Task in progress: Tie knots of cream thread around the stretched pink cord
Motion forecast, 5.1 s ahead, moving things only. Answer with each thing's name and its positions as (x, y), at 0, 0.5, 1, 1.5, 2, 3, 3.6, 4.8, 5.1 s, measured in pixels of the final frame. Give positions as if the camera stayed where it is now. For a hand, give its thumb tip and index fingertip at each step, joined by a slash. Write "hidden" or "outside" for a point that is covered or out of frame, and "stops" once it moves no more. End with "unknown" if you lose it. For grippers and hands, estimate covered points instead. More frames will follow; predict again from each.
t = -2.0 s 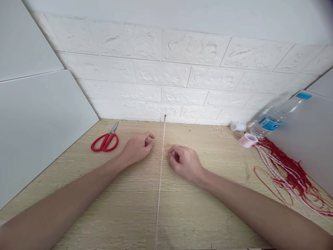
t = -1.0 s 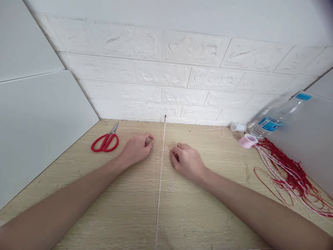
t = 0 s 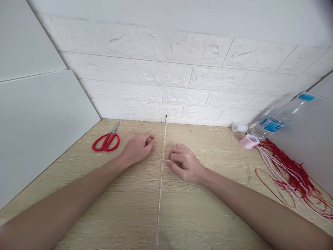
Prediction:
cream thread: (164, 158) (161, 154) (164, 155) (171, 155) (166, 160) (167, 164) (167, 167) (165, 170) (165, 170)
left hand: (154, 141)/(154, 142) (156, 144)/(153, 146) (156, 144)/(154, 146) (156, 144)/(154, 145) (156, 144)/(154, 145) (156, 144)/(154, 145) (156, 144)/(155, 143) (161, 168)/(162, 167) (161, 166)/(160, 169)
right hand: (170, 161)/(176, 169) (168, 160)/(162, 157) (175, 154)/(170, 151) (185, 143)/(182, 152) (176, 186)/(181, 188) (170, 231)/(179, 225) (172, 174)/(167, 157) (165, 171)/(167, 158) (164, 171)/(165, 152)

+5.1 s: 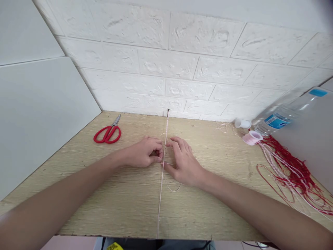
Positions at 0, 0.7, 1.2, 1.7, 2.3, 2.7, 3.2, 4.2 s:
cream thread: (165, 163) (156, 154) (158, 150) (165, 151) (167, 144) (165, 143) (163, 139) (165, 137)
left hand: (162, 160)/(160, 162) (148, 121)/(144, 123) (151, 128)/(149, 119) (159, 140)/(158, 131) (155, 136)/(154, 127) (160, 142)/(160, 145) (146, 133)/(140, 138) (161, 139)/(166, 133)
right hand: (165, 164)/(166, 146) (165, 164)/(166, 145) (169, 159)/(172, 153) (170, 163)/(174, 165) (176, 148)/(178, 148) (174, 149)/(174, 150) (175, 148)/(176, 150) (170, 143)/(169, 129)

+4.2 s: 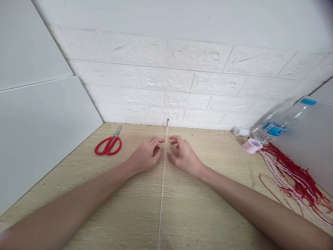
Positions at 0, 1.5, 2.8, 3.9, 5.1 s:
left hand: (162, 150)/(167, 143) (161, 146)/(159, 150) (162, 152)/(153, 157) (162, 151)/(166, 144) (163, 151)/(156, 157)
right hand: (171, 153)/(170, 139) (172, 149)/(175, 155) (171, 145)/(174, 151) (170, 151)/(171, 154) (180, 151)/(174, 154)

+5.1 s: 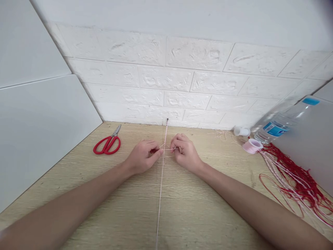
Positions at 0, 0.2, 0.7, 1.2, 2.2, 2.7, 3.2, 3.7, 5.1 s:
cream thread: (166, 149) (170, 150) (171, 151) (173, 158) (172, 159) (171, 156) (170, 156) (167, 160) (165, 162)
left hand: (162, 151)/(155, 157) (161, 148)/(151, 156) (161, 152)/(155, 157) (161, 152)/(154, 158) (161, 152)/(156, 158) (162, 153)/(157, 158) (162, 152)/(157, 158) (163, 152)/(157, 159) (164, 159)/(161, 161)
right hand: (179, 150)/(173, 154) (184, 154)/(179, 157) (185, 149)/(192, 160) (190, 151)/(184, 147) (188, 155)/(178, 151) (182, 154)/(174, 149) (177, 158)/(177, 158) (172, 172)/(166, 161) (169, 165)/(173, 165)

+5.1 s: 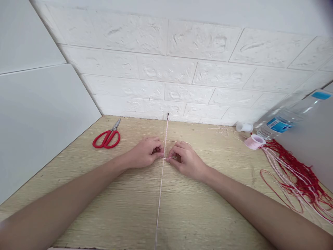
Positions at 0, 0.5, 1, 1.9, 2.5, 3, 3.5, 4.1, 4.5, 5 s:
cream thread: (165, 156) (161, 148) (159, 148) (166, 148) (166, 147) (165, 145) (166, 141) (166, 141) (166, 141) (165, 138)
left hand: (163, 153)/(161, 156) (154, 130)/(153, 136) (146, 129)/(145, 124) (156, 143)/(160, 137) (160, 145)/(163, 142) (159, 143)/(156, 147) (153, 139)/(146, 144) (151, 141)/(145, 146) (152, 142)/(146, 147) (155, 145)/(146, 151)
right hand: (169, 160)/(173, 160) (169, 159)/(170, 160) (170, 158)/(169, 148) (174, 152)/(177, 155) (172, 152)/(170, 148) (175, 150)/(174, 153) (178, 146)/(183, 152) (180, 144)/(184, 151) (181, 143)/(185, 148) (180, 142)/(182, 143)

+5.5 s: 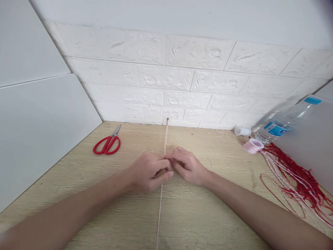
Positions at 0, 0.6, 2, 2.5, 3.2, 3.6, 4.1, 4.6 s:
cream thread: (166, 153) (170, 160) (174, 149) (175, 146) (177, 146) (177, 150) (176, 153) (168, 159)
left hand: (169, 173)/(161, 178) (164, 161)/(168, 162) (157, 161)/(150, 161) (159, 161)/(151, 161) (159, 161)/(152, 161) (160, 161)/(153, 161) (160, 161)/(156, 161) (161, 161)/(156, 161)
right hand: (174, 161)/(164, 161) (173, 169)/(184, 177) (187, 157)/(185, 155) (185, 144)/(186, 144) (187, 140)/(195, 151) (187, 145)/(183, 141) (186, 157)/(186, 157) (175, 180)/(179, 179)

